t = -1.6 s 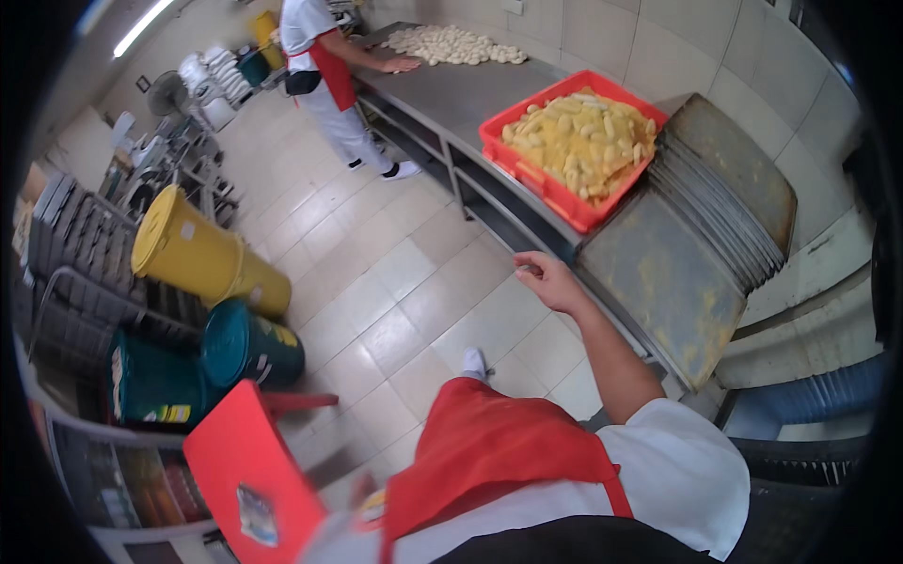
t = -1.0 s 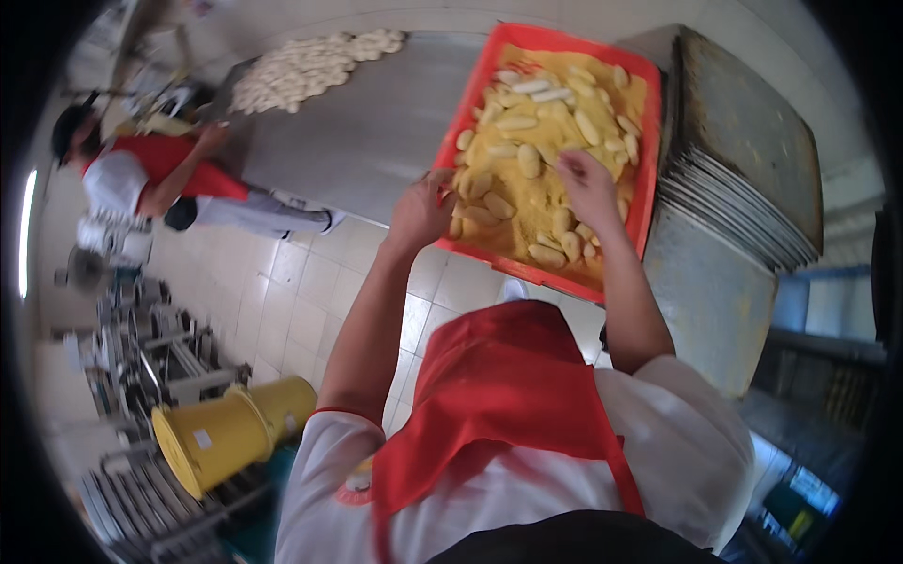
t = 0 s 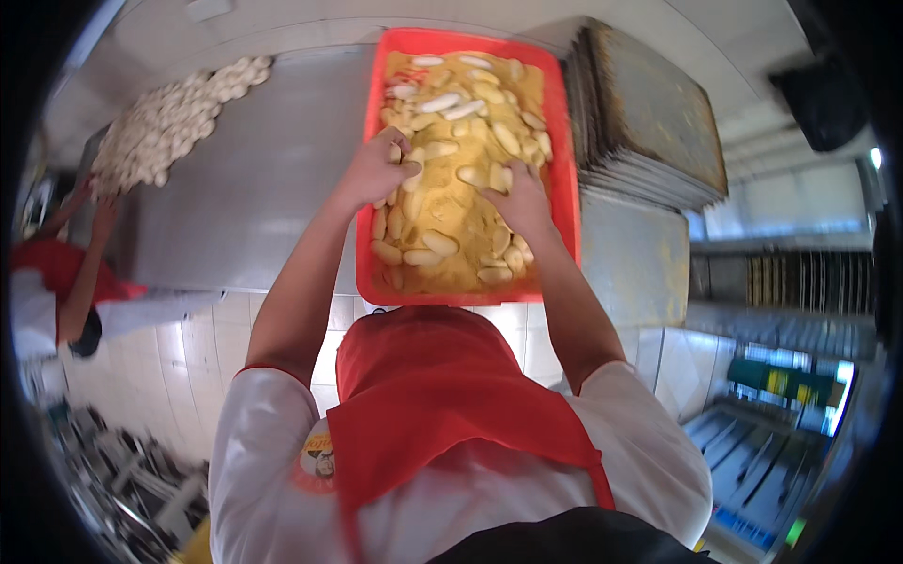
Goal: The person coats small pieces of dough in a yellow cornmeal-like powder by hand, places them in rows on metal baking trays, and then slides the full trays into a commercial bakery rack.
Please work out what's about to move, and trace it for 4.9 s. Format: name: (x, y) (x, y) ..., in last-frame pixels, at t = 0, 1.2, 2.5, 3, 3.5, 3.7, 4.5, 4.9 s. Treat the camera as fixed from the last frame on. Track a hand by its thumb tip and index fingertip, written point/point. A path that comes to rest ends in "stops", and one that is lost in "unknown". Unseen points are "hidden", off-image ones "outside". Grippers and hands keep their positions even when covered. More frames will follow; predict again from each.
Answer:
handful of coated dough pieces: (409, 169) (421, 270) (608, 220) (604, 224) (612, 223) stops
handful of coated dough pieces: (491, 178) (477, 209) (654, 229) (653, 230) (660, 232) stops
handful of coated dough pieces: hidden hidden hidden hidden hidden (398, 233) (380, 235) (423, 287)
handful of coated dough pieces: hidden hidden hidden hidden (501, 239) (512, 210) (509, 226) (476, 242)
left hand: (414, 172)/(414, 156) (418, 277)/(424, 264) (639, 222)/(635, 208) (621, 227)/(613, 214) (410, 259)/(405, 236) (404, 257)/(399, 236) (392, 251)/(381, 239) (435, 277)/(433, 257)
right hand: (487, 194)/(510, 169) (470, 225)/(484, 199) (658, 235)/(659, 224) (662, 238)/(668, 230) (514, 240)/(515, 227) (503, 217)/(509, 210) (492, 247)/(496, 224) (487, 256)/(485, 229)

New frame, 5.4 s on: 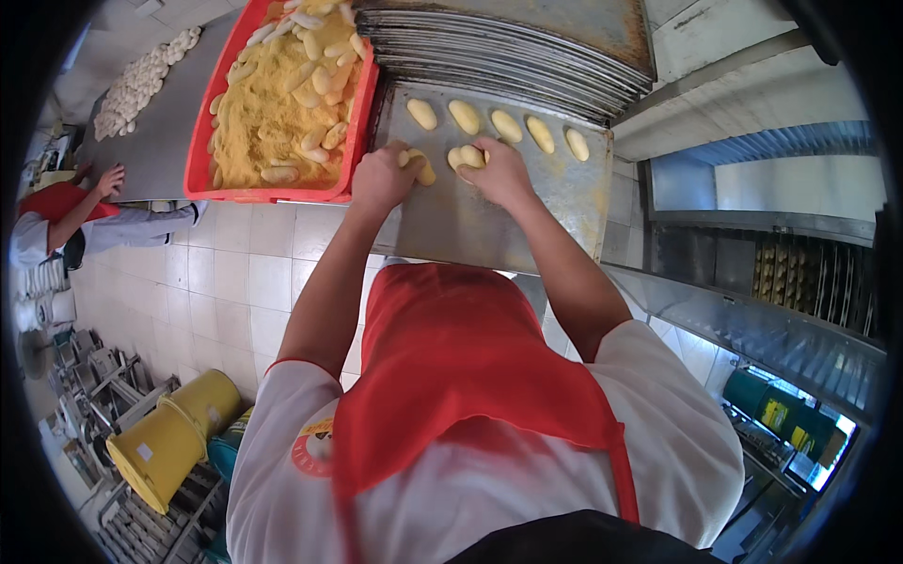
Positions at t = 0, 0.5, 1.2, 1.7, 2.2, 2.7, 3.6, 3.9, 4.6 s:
handful of coated dough pieces: (416, 165) (466, 166) (440, 160) stops
handful of coated dough pieces: (467, 158) (550, 182) (550, 180) hidden hidden hidden (557, 179) stops
handful of coated dough pieces: hidden hidden hidden hidden (187, 78) (179, 118) (249, 167) (405, 213) (489, 228)
handful of coated dough pieces: hidden hidden hidden hidden (289, 28) (261, 43) (321, 98) (461, 218) (549, 229)
left hand: (417, 159)/(403, 147) (511, 172)/(502, 155) (260, 139)/(286, 132) (210, 140)/(211, 133) (220, 70)/(222, 72) (212, 119)/(220, 111) (297, 172)/(305, 164) (412, 204)/(403, 191) (487, 208)/(485, 189)
right hand: (463, 168)/(478, 144) (547, 189)/(558, 169) (571, 169)/(580, 156) (557, 112)/(558, 94) (312, 46)/(325, 31) (291, 40)/(306, 35) (362, 129)/(382, 110) (464, 237)/(477, 213) (530, 221)/(538, 207)

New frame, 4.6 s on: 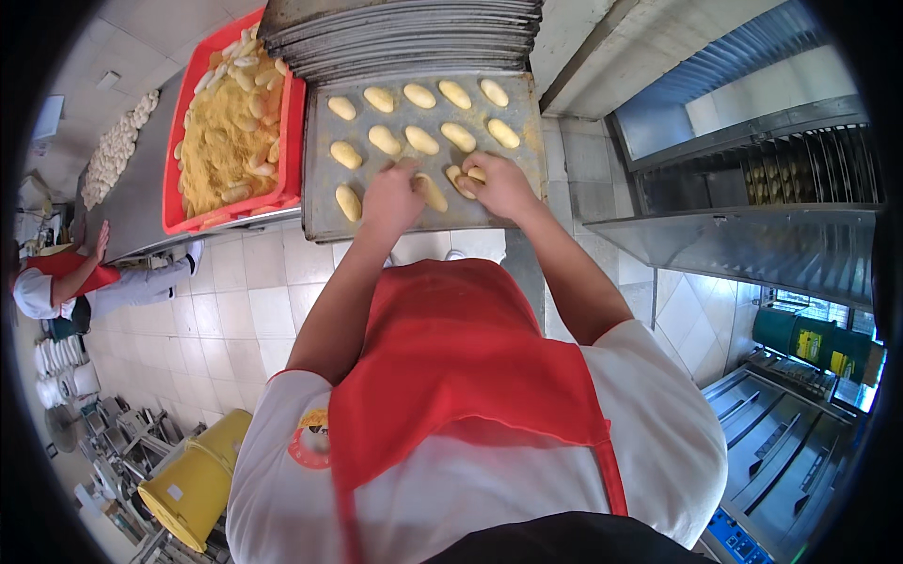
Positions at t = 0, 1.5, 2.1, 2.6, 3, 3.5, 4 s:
handful of coated dough pieces: (402, 190) (346, 202) stops
left hand: (417, 182)/(413, 165) (203, 130)/(190, 132) (214, 176)/(196, 165) (225, 172)/(210, 146) (226, 60)/(220, 47) (185, 112)/(178, 96) (202, 122)/(181, 111)
right hand: (463, 183)/(469, 168) (219, 72)/(229, 41) (259, 186)/(259, 156) (240, 152)/(224, 126) (255, 68)/(254, 49) (205, 92)/(205, 56) (199, 65)/(191, 71)

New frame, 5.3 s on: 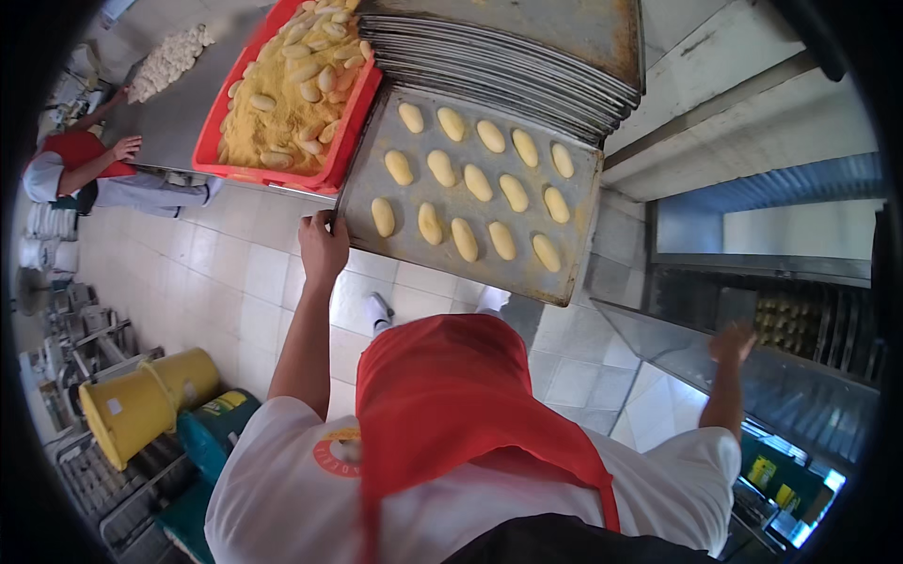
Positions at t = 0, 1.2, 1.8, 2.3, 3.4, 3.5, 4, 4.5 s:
metal baking tray: (473, 190) (502, 251) (659, 343) (680, 339) (748, 325) (752, 326) (761, 335) hidden
metal-framed glass cabinet door: (734, 378) (719, 482) stops
left hand: (342, 219)/(331, 211) (375, 321)/(374, 299) (543, 361)/(553, 337) (622, 295)/(627, 287) (611, 319)/(595, 300) (586, 348)/(565, 327) (579, 447)/(549, 443) (519, 478)/(502, 471)
right hand: (712, 343)/(724, 335) (555, 291)/(539, 281) (640, 396)/(636, 385) (645, 372)/(644, 365) (739, 342)/(726, 328) (748, 342)/(736, 327) (762, 334)/(751, 326) (664, 327)/(667, 320)

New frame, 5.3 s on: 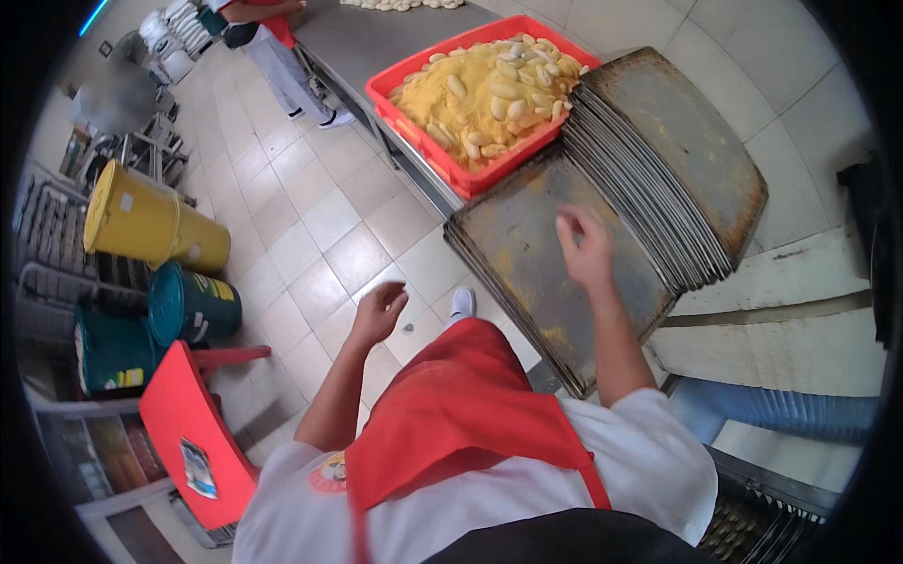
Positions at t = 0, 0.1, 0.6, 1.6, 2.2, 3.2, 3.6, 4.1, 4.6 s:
handful of coated dough pieces: hidden hidden (470, 100) (450, 143) (465, 113) (556, 181) (578, 212) (586, 218) (572, 190)
handful of coated dough pieces: hidden hidden (515, 116) (484, 117) (578, 195) (613, 223) (626, 250) (647, 275) (624, 248)
left hand: (403, 297)/(399, 287) (407, 233)/(409, 225) (459, 98)/(474, 91) (446, 133)/(451, 132) (480, 107)/(476, 110) (573, 177)/(564, 169) (602, 233)/(594, 215) (612, 238)/(599, 220) (487, 89)/(489, 88)
right hand: (559, 217)/(559, 209) (531, 149)/(529, 142) (508, 131)/(513, 117) (476, 122)/(501, 125) (579, 195)/(579, 190) (598, 223)/(607, 219) (614, 250)/(627, 241) (639, 280)/(654, 276) (617, 252)/(631, 246)

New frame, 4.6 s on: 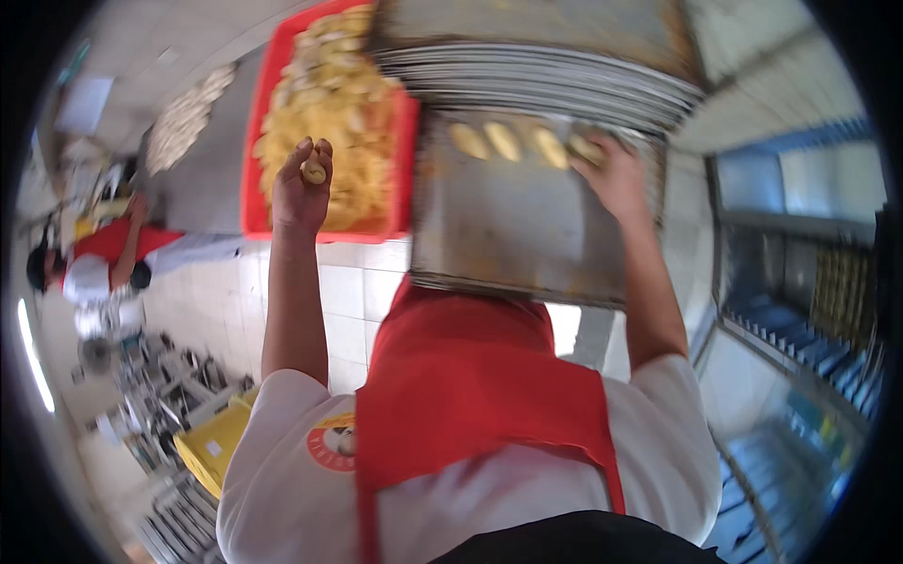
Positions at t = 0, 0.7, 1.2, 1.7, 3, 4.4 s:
handful of coated dough pieces: (584, 149) (604, 150) stops
handful of coated dough pieces: hidden hidden hidden (290, 108) (405, 188) (455, 190)
handful of coated dough pieces: hidden hidden hidden (299, 84) (429, 200) (597, 214)
left hand: (314, 149)/(316, 139) (316, 121)/(292, 92) (298, 78)/(300, 62) (292, 116)/(287, 98) (407, 184)/(411, 173) (458, 185)/(444, 170)
right hand: (580, 157)/(588, 138) (330, 123)/(365, 99) (306, 86)/(299, 56) (336, 95)/(344, 82) (470, 188)/(482, 167) (545, 207)/(544, 186)

